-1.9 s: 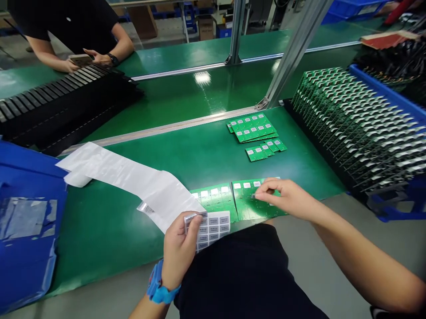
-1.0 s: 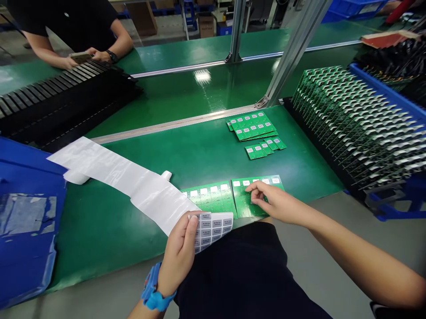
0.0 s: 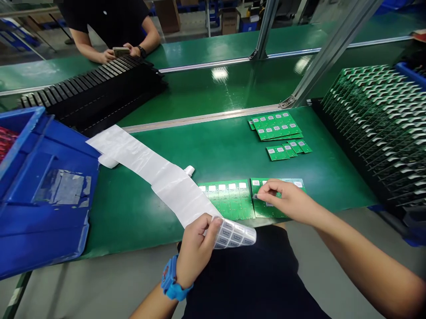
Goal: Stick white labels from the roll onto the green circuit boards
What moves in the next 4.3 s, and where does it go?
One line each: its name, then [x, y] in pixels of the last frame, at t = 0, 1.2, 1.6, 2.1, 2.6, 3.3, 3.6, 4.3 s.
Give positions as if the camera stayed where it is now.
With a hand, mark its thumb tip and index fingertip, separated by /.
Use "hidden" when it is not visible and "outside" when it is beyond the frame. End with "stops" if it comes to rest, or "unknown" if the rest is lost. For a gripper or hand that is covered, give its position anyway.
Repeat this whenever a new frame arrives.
white label strip: [178, 192] [170, 195] [170, 197] [170, 193] [163, 197] [161, 198] [162, 196] [166, 195]
left hand: [217, 219]/[215, 237] [210, 226]/[205, 221] [213, 225]/[211, 220] [208, 221]/[204, 231] [178, 223]/[189, 221] [186, 230]/[191, 237] [195, 227]/[200, 232] [193, 234]/[192, 248]
right hand: [256, 196]/[258, 202] [248, 205]/[239, 203] [223, 228]/[225, 228] [221, 217]/[223, 223] [236, 203]/[239, 210] [225, 204]/[216, 199] [221, 209]/[215, 205] [212, 203]/[216, 210]

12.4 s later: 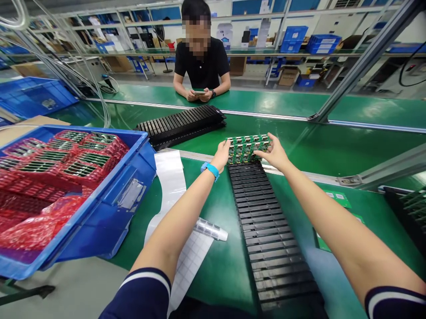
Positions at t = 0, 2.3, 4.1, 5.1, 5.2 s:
green circuit board panel: hidden [324, 194] [348, 177] [247, 154] [247, 153]
green circuit board panel: hidden hidden [239, 189] [190, 179] [195, 173]
left hand: [231, 139]/[231, 139] [229, 146]/[226, 139] [218, 175]/[218, 179] [187, 173]/[184, 168] [193, 169]/[190, 165]
right hand: [254, 151]/[265, 134] [311, 173]/[307, 162] [346, 172]/[352, 155] [259, 162]/[263, 161] [259, 162]/[265, 161]

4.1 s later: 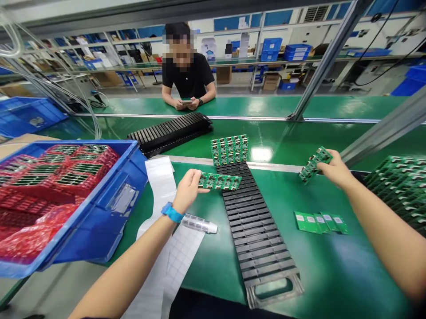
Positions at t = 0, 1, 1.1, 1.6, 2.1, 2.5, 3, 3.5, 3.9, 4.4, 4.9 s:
green circuit board panel: [315, 165] [230, 153] [231, 153] [231, 153] [230, 150] stops
green circuit board panel: [220, 182] [176, 177] [180, 171] [203, 149] [233, 141] [231, 149] [231, 154] [231, 154] [231, 154] [234, 154] [236, 151]
left hand: [201, 172]/[203, 176] [174, 172]/[171, 169] [179, 169]/[177, 165] [202, 145]/[201, 139] [231, 143]/[229, 126] [214, 154]/[213, 154] [214, 155]/[213, 154] [214, 155]/[213, 153] [213, 156]/[213, 153] [216, 156]/[215, 154] [287, 184]/[293, 180]
right hand: [314, 161]/[318, 146] [241, 159]/[246, 158] [242, 159]/[248, 158] [242, 161]/[250, 160] [244, 141]/[246, 140] [244, 148]/[248, 148] [245, 152]/[250, 150] [247, 151]/[250, 150] [246, 151]/[249, 150] [247, 147]/[247, 145] [343, 182]/[343, 176]

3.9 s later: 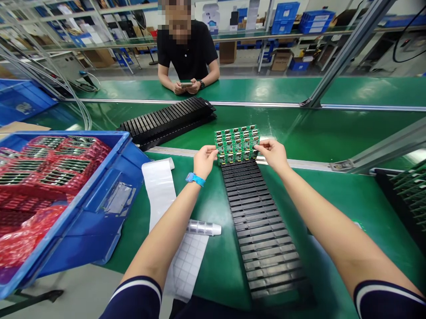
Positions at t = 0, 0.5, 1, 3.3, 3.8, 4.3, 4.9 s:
green circuit board panel: [238, 150] [246, 149] [268, 160] stops
left hand: [217, 151]/[216, 148] [220, 152]/[219, 149] [304, 187]/[313, 183] outside [68, 203]/[69, 168] [54, 158]/[52, 153] [65, 175]/[34, 148]
right hand: [255, 146]/[258, 144] [257, 141]/[256, 139] [370, 185]/[369, 177] [222, 228]/[209, 209] unknown

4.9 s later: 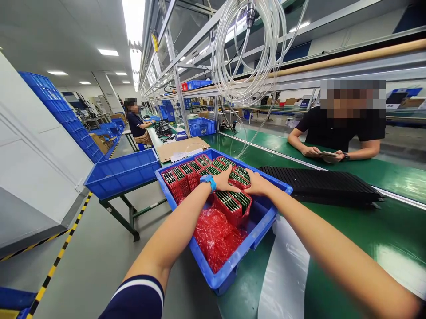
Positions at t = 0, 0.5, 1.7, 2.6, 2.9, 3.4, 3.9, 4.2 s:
circuit boards in red bubble wrap: [240, 179] [239, 177] outside hidden hidden hidden hidden hidden
right hand: [244, 192]/[247, 169] [240, 188]/[247, 172] outside unknown

